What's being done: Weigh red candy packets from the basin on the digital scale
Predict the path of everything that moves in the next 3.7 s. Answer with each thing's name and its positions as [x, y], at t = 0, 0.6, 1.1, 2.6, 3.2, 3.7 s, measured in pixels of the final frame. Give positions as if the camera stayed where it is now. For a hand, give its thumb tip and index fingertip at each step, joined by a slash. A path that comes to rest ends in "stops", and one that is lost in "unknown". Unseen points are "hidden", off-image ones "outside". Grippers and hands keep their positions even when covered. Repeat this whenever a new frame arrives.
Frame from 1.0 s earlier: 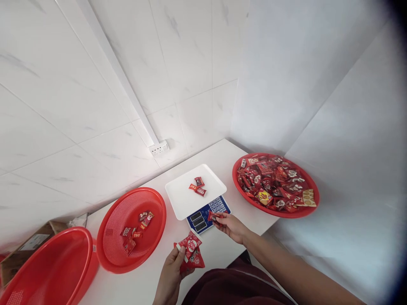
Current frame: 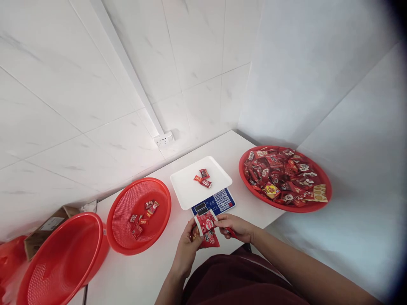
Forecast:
red candy packet with white ends: [206, 222] [219, 207] [210, 239] [204, 235] [199, 236] [188, 235]
large red snack packet: [209, 240] [190, 189] stops
small red candy packet with dark label: [231, 231] [238, 223] [235, 246] hidden hidden [248, 207]
left hand: [204, 232]/[199, 215] [191, 199]/[181, 196] [209, 232]/[211, 234] [209, 224]/[205, 219] [200, 226]/[199, 223] [187, 228]/[184, 224]
right hand: [214, 224]/[217, 225] [226, 210]/[227, 215] [218, 238]/[222, 245] [262, 188]/[255, 186] [215, 184]/[215, 188] [235, 195]/[236, 201]

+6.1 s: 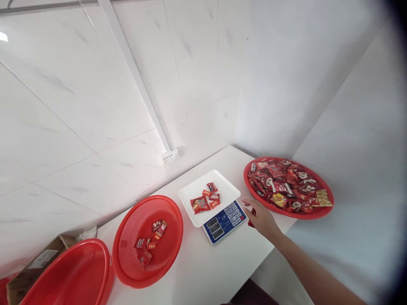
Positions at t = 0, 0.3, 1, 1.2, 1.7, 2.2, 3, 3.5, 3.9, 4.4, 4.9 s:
dark red candy packet with white lettering: [215, 197] [215, 197] [215, 197] [215, 197] [215, 197] [214, 196] [211, 195] [196, 204] [198, 200] [206, 194] [206, 194]
small red candy packet with dark label: [252, 219] [239, 198] [241, 210] [242, 214] [243, 224] [235, 217] [222, 206] [223, 207] [223, 208] [224, 209] [232, 206]
red plastic mesh basket: [69, 276] [69, 276] [69, 276] [69, 276] [69, 276] [69, 276] [69, 276] [69, 276] [69, 276] [69, 276] [71, 287]
right hand: [244, 207]/[240, 201] [234, 197]/[230, 193] [216, 190]/[210, 187] [225, 197]/[221, 198] [230, 212]/[227, 212] [217, 201]/[213, 196] [210, 198]/[209, 198] [211, 193]/[208, 187] [212, 192]/[209, 188] [216, 200]/[211, 195] [225, 199]/[220, 196]

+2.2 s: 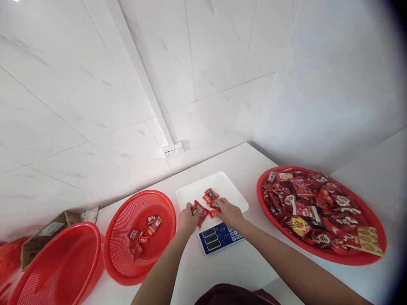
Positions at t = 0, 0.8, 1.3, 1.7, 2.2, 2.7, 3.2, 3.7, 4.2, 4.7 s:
large red snack packet: [199, 212] [202, 222] [201, 221] [198, 220] [196, 216] [195, 212] stops
dark red candy packet with white lettering: [215, 205] [211, 207] [191, 214] [195, 210] [205, 204] stops
small orange-red candy packet: [213, 213] hidden hidden [205, 218] hidden hidden hidden hidden hidden hidden
small red candy packet with dark label: [236, 238] [222, 223] [223, 223] [224, 224] [224, 224] [235, 222] [234, 223] [233, 224] [233, 224] hidden
red plastic mesh basket: [140, 237] [140, 237] [140, 237] [140, 237] [140, 237] [140, 237] [117, 301] [73, 302] stops
red plastic mesh basket: [57, 268] [57, 268] [57, 268] [57, 268] [57, 268] [53, 278] [76, 256] [146, 251] [146, 245] [146, 245]
left hand: [201, 211]/[196, 209] [202, 214]/[206, 212] [194, 211]/[199, 214] [196, 211]/[197, 209] unknown
right hand: [217, 212]/[214, 203] [209, 210]/[209, 209] [212, 202]/[210, 193] [214, 200]/[212, 193] [217, 212]/[212, 203] [227, 212]/[223, 206] [226, 214]/[222, 209] [224, 215]/[221, 211] [223, 215]/[219, 211] [207, 219]/[202, 212]

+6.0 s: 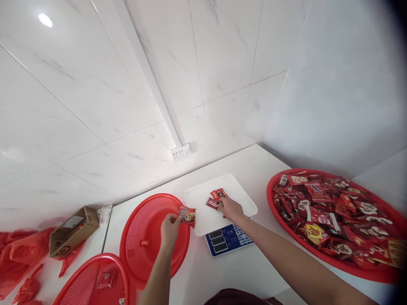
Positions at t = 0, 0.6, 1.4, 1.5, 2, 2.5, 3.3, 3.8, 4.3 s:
large red snack packet: [187, 216] [174, 221] stops
small orange-red candy packet: [214, 195] [214, 195] [214, 195] [214, 195] [214, 195] [207, 200] [171, 230] stops
dark red candy packet with white lettering: [212, 203] [210, 202] [169, 221] [162, 217] stops
small red and black candy packet: [221, 193] [221, 193] [217, 196] [216, 199] [212, 214] [157, 237] stops
left hand: [181, 215]/[180, 219] [211, 215]/[209, 215] [178, 216]/[181, 215] [190, 218]/[191, 217] [209, 212]/[208, 210] [191, 220]/[192, 219] [182, 232]/[183, 228] [213, 238]/[213, 235] [209, 243]/[210, 239]
right hand: [219, 204]/[218, 203] [213, 204]/[217, 205] [216, 198]/[215, 188] [215, 199]/[214, 195] [211, 206]/[207, 204] [209, 203]/[205, 202] [245, 204]/[242, 195] [294, 220]/[298, 209] [297, 206]/[297, 202]

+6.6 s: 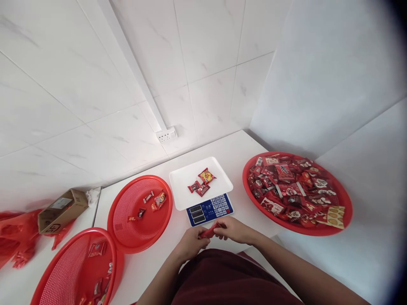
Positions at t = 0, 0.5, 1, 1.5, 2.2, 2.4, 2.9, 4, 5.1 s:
slim red candy packet: [209, 231] [212, 228] [201, 183] stops
left hand: [210, 242]/[212, 238] [208, 230]/[208, 231] [197, 223]/[196, 221] [194, 229]/[193, 235] [198, 227]/[196, 231] [198, 227]/[196, 230] [197, 228]/[194, 230] [202, 225]/[200, 227] [202, 225]/[200, 228]
right hand: [212, 230]/[213, 234] [217, 222]/[221, 230] [215, 195]/[215, 196] [264, 193]/[262, 191] [270, 192]/[266, 191] [269, 195]/[264, 196] [278, 191]/[274, 193] [271, 181]/[274, 175] [269, 173]/[265, 175]

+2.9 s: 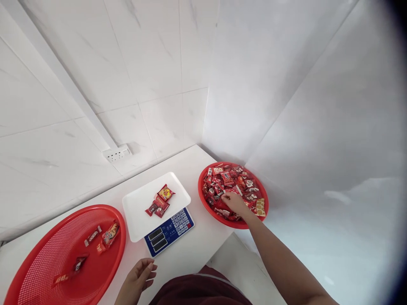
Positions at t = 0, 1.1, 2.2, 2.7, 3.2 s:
left hand: [154, 260]/[153, 263] [160, 253]/[159, 256] [160, 255]/[160, 257] [159, 254]/[159, 257] [151, 267]/[152, 271]
right hand: [225, 197]/[223, 199] [220, 189]/[222, 183] [217, 183]/[215, 184] [176, 195]/[174, 197] [193, 209]/[191, 210]

